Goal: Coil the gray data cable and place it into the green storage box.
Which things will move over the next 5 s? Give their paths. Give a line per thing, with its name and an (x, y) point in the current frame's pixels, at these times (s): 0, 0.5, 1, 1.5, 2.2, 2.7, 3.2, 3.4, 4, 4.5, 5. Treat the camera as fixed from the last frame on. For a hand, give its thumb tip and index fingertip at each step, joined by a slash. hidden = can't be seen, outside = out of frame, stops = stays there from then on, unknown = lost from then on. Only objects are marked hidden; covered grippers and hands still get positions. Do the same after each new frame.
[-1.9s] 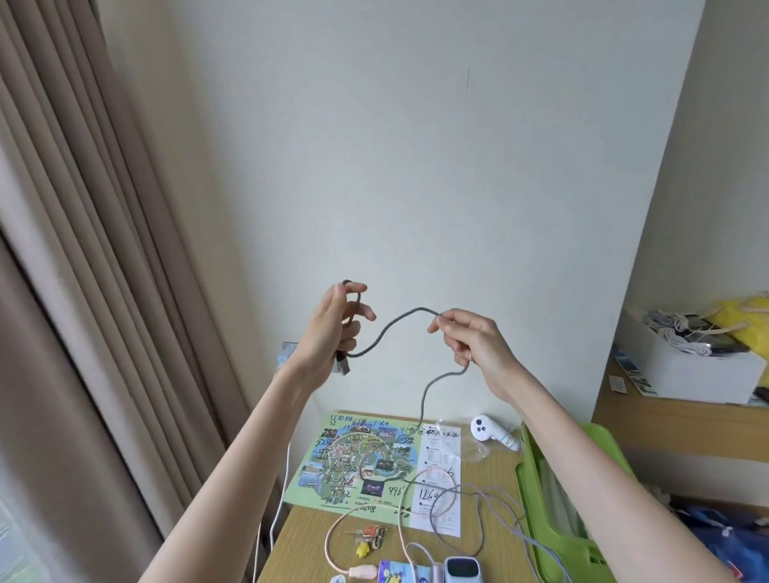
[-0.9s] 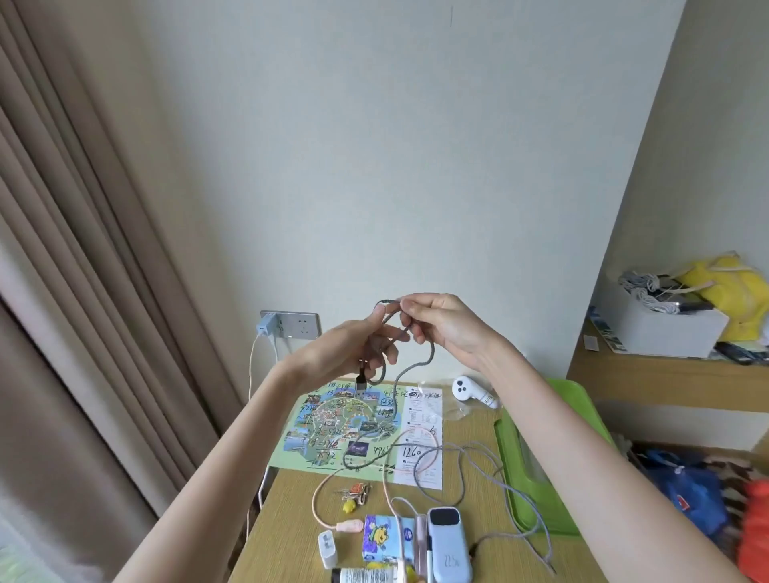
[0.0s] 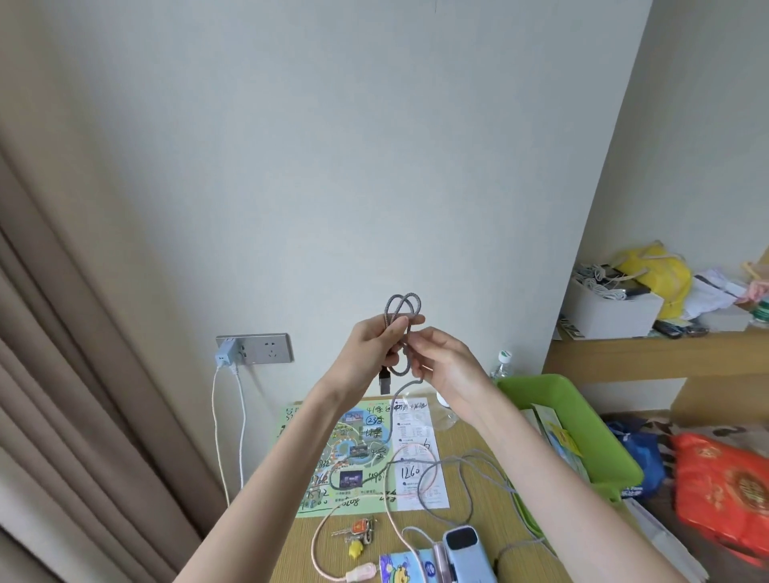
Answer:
gray data cable: (402, 313) (349, 312) (283, 319) (370, 358) (365, 322) (374, 329) (314, 320) (307, 327) (370, 367) (367, 370) (379, 369)
left hand: (402, 318)/(421, 321) (344, 302)/(358, 320) (278, 301)/(285, 311) (364, 330)/(391, 357) (356, 316)/(381, 316) (372, 314)/(395, 324) (306, 299)/(330, 300) (307, 319)/(325, 322) (373, 358)/(388, 374) (374, 370)/(380, 383) (384, 369)/(382, 392)
right hand: (407, 339)/(407, 343) (387, 335)/(383, 349) (387, 350)/(390, 374) (383, 315)/(388, 338) (390, 334)/(385, 363) (377, 343)/(381, 372) (377, 354)/(402, 378) (383, 347)/(390, 364) (374, 336)/(376, 338) (375, 354)/(375, 356) (383, 341)/(383, 351)

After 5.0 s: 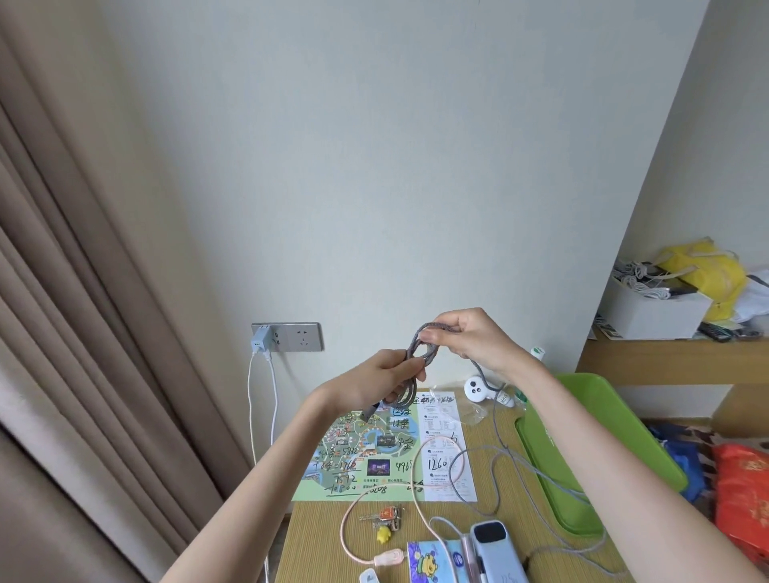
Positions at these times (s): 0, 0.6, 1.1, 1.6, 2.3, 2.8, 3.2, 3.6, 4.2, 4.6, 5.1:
gray data cable: (417, 357) (406, 321) (412, 322) (354, 314) (409, 353) (404, 325) (411, 321) (398, 314) (375, 321) (422, 348) (417, 348)
left hand: (422, 358)/(420, 380) (404, 314)/(424, 319) (413, 315)/(418, 336) (351, 295)/(364, 309) (411, 330)/(423, 351) (401, 315)/(419, 327) (411, 310)/(433, 321) (394, 296)/(412, 314) (380, 310)/(386, 323) (431, 352)/(417, 368) (423, 346)/(415, 365)
right hand: (421, 330)/(421, 340) (411, 332)/(424, 365) (412, 343)/(422, 374) (418, 356)/(443, 381) (417, 320)/(417, 331) (437, 314)/(433, 342) (413, 330)/(416, 354) (412, 340)/(425, 363) (430, 323)/(434, 338) (421, 316)/(422, 323) (417, 336)/(419, 335)

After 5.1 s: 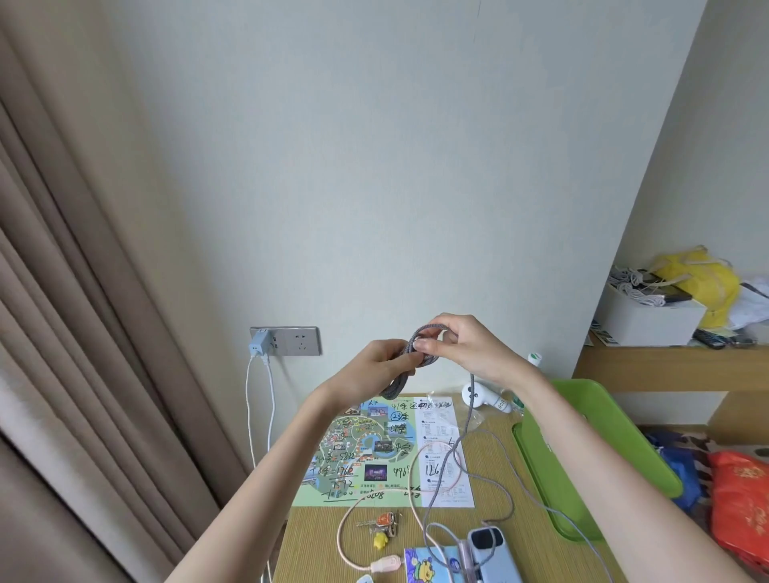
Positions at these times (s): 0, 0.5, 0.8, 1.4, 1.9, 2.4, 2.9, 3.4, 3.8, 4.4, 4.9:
gray data cable: (416, 353) (416, 349) (417, 366) (402, 331) (415, 328) (380, 314) (374, 323) (425, 359) (405, 323) (395, 304) (348, 301)
left hand: (421, 351)/(414, 369) (426, 348)/(412, 358) (431, 356)/(421, 378) (405, 326)/(422, 341) (420, 319)/(436, 334) (380, 297)/(394, 309) (378, 322)/(384, 331) (435, 358)/(442, 372) (410, 316)/(413, 331) (398, 291)/(415, 295) (344, 282)/(362, 284)
right hand: (416, 341)/(418, 340) (414, 323)/(435, 349) (414, 333)/(442, 360) (444, 330)/(441, 365) (420, 333)/(423, 375) (416, 343)/(448, 375) (438, 322)/(452, 340) (431, 310)/(432, 329) (433, 319)/(437, 351) (422, 329)/(434, 367) (425, 332)/(460, 352)

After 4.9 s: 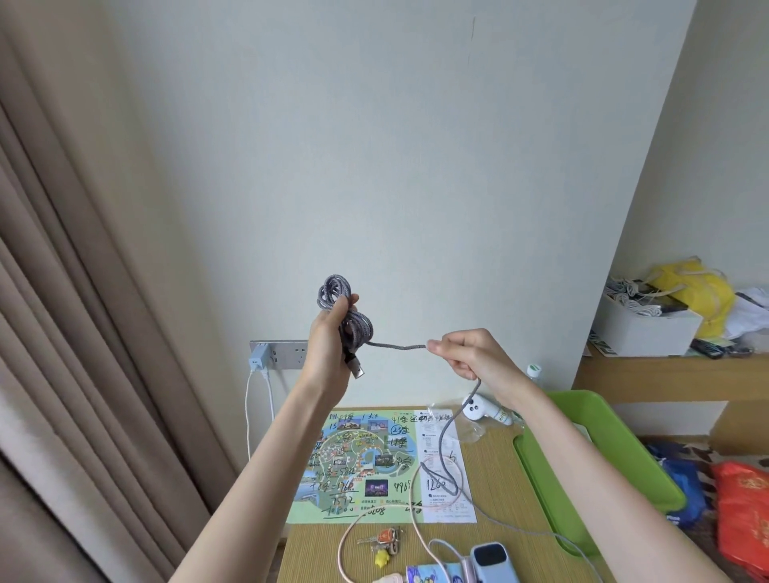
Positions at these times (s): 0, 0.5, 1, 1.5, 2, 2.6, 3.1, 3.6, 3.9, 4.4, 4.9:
gray data cable: (348, 315) (407, 349) (422, 359) (407, 325) (421, 319) (327, 309) (416, 369) (408, 342) (405, 336) (386, 318) (348, 316)
left hand: (345, 297)/(362, 298) (410, 338)/(414, 355) (435, 348)/(426, 370) (413, 312)/(416, 335) (425, 306)/(434, 317) (323, 285)/(342, 293) (421, 340)/(428, 368) (415, 329)/(414, 349) (409, 321)/(428, 329) (389, 303)/(404, 312) (350, 297)/(364, 300)
right hand: (425, 345)/(459, 365) (427, 320)/(433, 343) (432, 305)/(443, 331) (426, 326)/(429, 355) (421, 318)/(412, 354) (432, 347)/(452, 363) (423, 309)/(423, 334) (443, 308)/(443, 341) (418, 327)/(420, 357) (406, 342)/(419, 374) (431, 336)/(454, 355)

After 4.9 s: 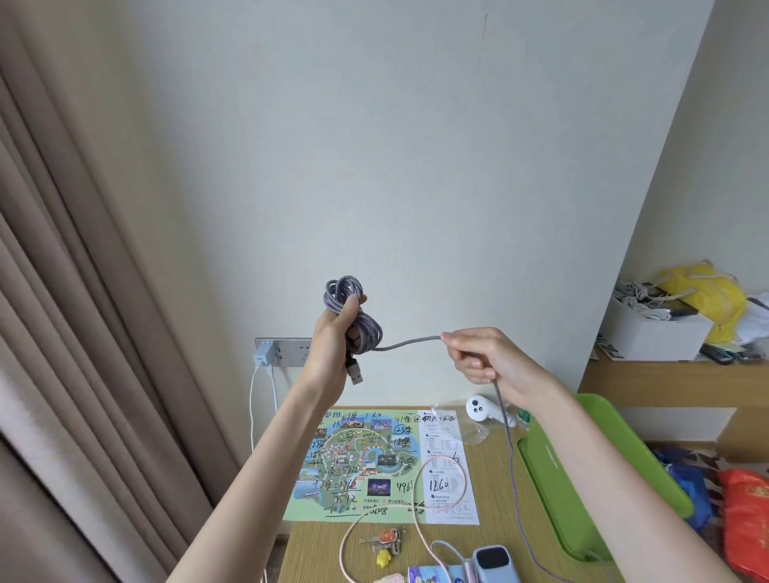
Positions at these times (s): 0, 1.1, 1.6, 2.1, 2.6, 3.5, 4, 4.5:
gray data cable: (354, 315) (426, 371) (424, 366) (429, 375) (406, 341) (377, 309) (383, 338) (434, 374)
left hand: (357, 296)/(370, 299) (435, 361)/(439, 376) (447, 360)/(435, 373) (446, 366)/(443, 388) (415, 321)/(424, 339) (375, 282)/(390, 294) (396, 323)/(393, 336) (447, 362)/(460, 375)
right hand: (438, 337)/(461, 357) (437, 357)/(430, 348) (437, 346)/(440, 356) (440, 354)/(453, 361) (451, 327)/(451, 354) (439, 345)/(454, 370) (439, 319)/(445, 340) (436, 308)/(448, 333)

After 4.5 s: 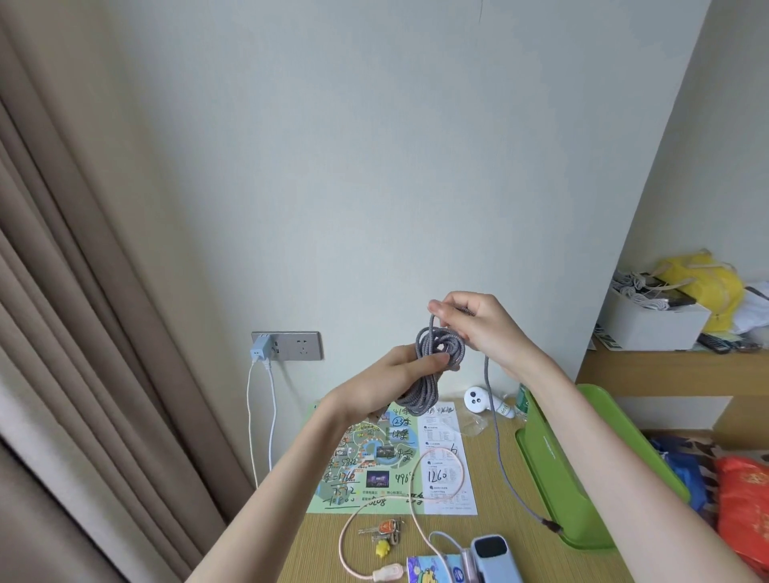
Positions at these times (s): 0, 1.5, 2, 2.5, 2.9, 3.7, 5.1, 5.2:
gray data cable: (430, 367) (349, 312) (416, 373) (424, 363) (434, 385) (421, 385) (456, 418) (466, 430)
left hand: (444, 355)/(456, 367) (349, 283)/(367, 296) (439, 365)/(438, 375) (443, 359)/(456, 373) (458, 383)/(439, 398) (444, 378)/(442, 399) (486, 409)/(467, 431) (500, 423)/(477, 442)
right hand: (432, 300)/(444, 326) (424, 351)/(437, 371) (424, 320)/(438, 341) (450, 327)/(439, 335) (427, 330)/(426, 343) (425, 346)/(425, 355) (478, 401)/(478, 396) (487, 414)/(491, 409)

